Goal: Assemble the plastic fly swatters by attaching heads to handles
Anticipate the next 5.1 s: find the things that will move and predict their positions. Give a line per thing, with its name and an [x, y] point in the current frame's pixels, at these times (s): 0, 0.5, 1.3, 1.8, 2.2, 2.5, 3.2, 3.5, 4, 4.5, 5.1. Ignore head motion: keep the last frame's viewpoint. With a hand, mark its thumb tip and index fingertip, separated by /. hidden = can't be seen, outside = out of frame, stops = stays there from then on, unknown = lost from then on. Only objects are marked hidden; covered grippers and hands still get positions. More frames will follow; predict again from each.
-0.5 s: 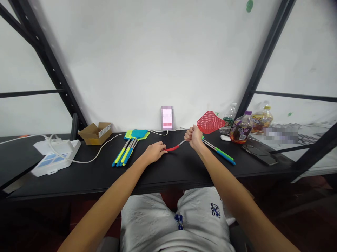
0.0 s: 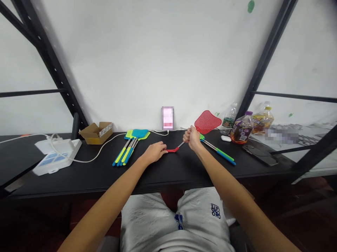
red fly swatter head: [207, 122] [203, 120] [184, 115] [172, 115] [179, 114] [192, 116] [204, 125] stops
red swatter's metal rod: [182, 143] [181, 144] [175, 143] [174, 145] [174, 145] [176, 143] [179, 142] stops

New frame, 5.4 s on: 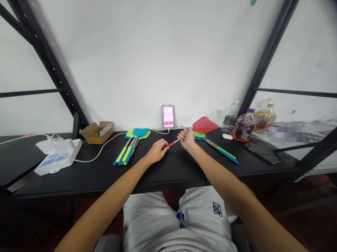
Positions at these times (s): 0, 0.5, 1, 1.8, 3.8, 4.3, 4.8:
red fly swatter head: [204, 125] [204, 125] [202, 126] [200, 123] [171, 114] [163, 133] [163, 137]
red swatter's metal rod: [178, 140] [177, 141] [176, 141] [174, 141] [176, 128] [176, 139] [174, 142]
left hand: [168, 147]/[169, 149] [168, 147]/[169, 149] [169, 147]/[168, 149] [172, 145]/[170, 149] [167, 142]/[164, 148] [151, 133]/[153, 139] [154, 136]/[153, 140]
right hand: [190, 125]/[189, 134] [189, 126]/[188, 134] [187, 126]/[186, 134] [185, 124]/[185, 133] [176, 127]/[177, 133] [171, 140]/[177, 143] [173, 142]/[174, 147]

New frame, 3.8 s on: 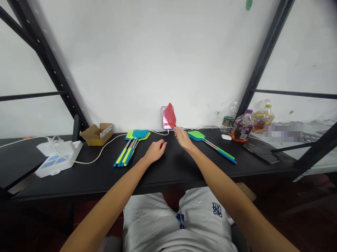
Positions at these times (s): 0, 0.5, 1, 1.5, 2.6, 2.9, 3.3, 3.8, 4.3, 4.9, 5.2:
red fly swatter head: [170, 115] [163, 135] [163, 138] [162, 138] [161, 136] [160, 135] [158, 134] [153, 135] [158, 138] [159, 133] [161, 133]
red swatter's metal rod: [175, 129] [175, 140] [174, 143] [174, 143] [184, 143] [185, 143] [184, 143] [188, 140] [185, 139] stops
left hand: [167, 143]/[164, 149] [150, 134]/[152, 140] [154, 137]/[153, 141] [154, 138]/[153, 141] [153, 136]/[152, 138] [151, 135]/[151, 137] [149, 135]/[148, 137] [144, 134]/[144, 137] [150, 135]/[151, 137] [151, 134]/[150, 138] [154, 135]/[152, 137]
right hand: [175, 128]/[176, 134] [170, 141]/[176, 144] [172, 143]/[173, 148] [172, 142]/[174, 148] [171, 139]/[178, 146] [170, 138]/[179, 144] [168, 138]/[178, 144] [174, 133]/[181, 142] [171, 135]/[179, 142] [173, 134]/[180, 140] [169, 137]/[177, 143]

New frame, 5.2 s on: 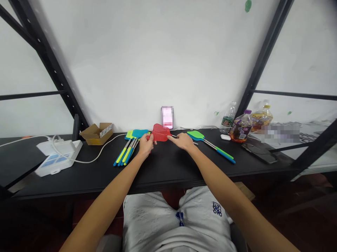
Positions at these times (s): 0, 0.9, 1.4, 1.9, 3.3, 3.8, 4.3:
red fly swatter head: [161, 133] [161, 133] [164, 134] [164, 132] [203, 120] [200, 120] [198, 121]
red handle grip: [148, 139] [148, 139] [151, 139] hidden [161, 144] stops
red swatter's metal rod: [183, 140] [185, 141] [187, 142] [186, 142] hidden hidden [175, 136]
right hand: [169, 137]/[177, 142] [177, 141]/[178, 142] stops

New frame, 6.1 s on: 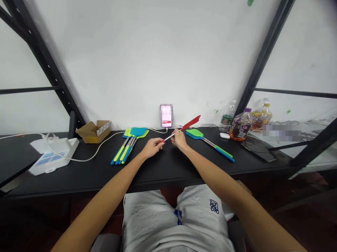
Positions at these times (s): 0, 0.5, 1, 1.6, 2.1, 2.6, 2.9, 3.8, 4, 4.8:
red fly swatter head: [191, 123] [192, 120] [193, 119] [156, 94] [141, 108] [138, 127] [138, 129] stops
red handle grip: [161, 143] [161, 142] [162, 143] [141, 134] [115, 143] [111, 154] [113, 153] [117, 153] stops
red swatter's metal rod: [171, 136] [172, 135] [172, 135] [146, 119] [128, 125] [129, 137] [129, 138] [127, 140] stops
green fly swatter head: [195, 132] [195, 132] [195, 132] [195, 132] [195, 132] [193, 131] [193, 132] [179, 129] [184, 122] [193, 125]
green handle grip: [224, 153] [224, 153] [224, 153] [224, 153] [224, 153] [224, 152] [225, 152] [190, 139] [178, 135] [167, 144]
green swatter's metal rod: [210, 141] [210, 141] [210, 141] [210, 141] hidden hidden hidden hidden [179, 132] [177, 136]
left hand: [165, 143]/[165, 145] [166, 142]/[164, 145] [166, 142]/[163, 148] [145, 130]/[144, 128] [126, 133]/[124, 133] [125, 143]/[121, 142] [127, 144]/[122, 143] [157, 140]/[154, 139] [162, 144]/[159, 142] [167, 147]/[164, 148]

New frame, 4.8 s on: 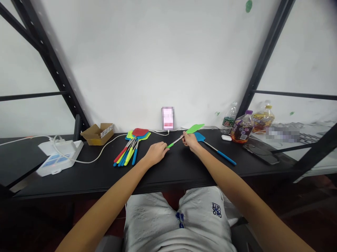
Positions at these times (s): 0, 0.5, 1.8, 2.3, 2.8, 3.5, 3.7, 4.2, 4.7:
green fly swatter head: [195, 128] [199, 124] [166, 141] [166, 142] stops
green handle grip: [170, 146] [166, 145] [156, 139] hidden hidden hidden [154, 139] hidden hidden
green swatter's metal rod: [179, 139] [185, 142] [179, 147] [179, 147] [179, 147] [178, 145] [179, 143] stops
left hand: [169, 149]/[166, 150] [166, 148]/[163, 149] [161, 140]/[158, 138] [161, 141]/[157, 145] [161, 141]/[157, 145] [160, 141]/[156, 145] [158, 139]/[157, 142] [159, 138]/[159, 140] [160, 139]/[160, 140]
right hand: [182, 131]/[182, 137] [192, 125]/[191, 133] [178, 149]/[182, 149] [179, 150]/[183, 149] [179, 150]/[183, 148] [175, 145]/[184, 148] [176, 147]/[184, 148] stops

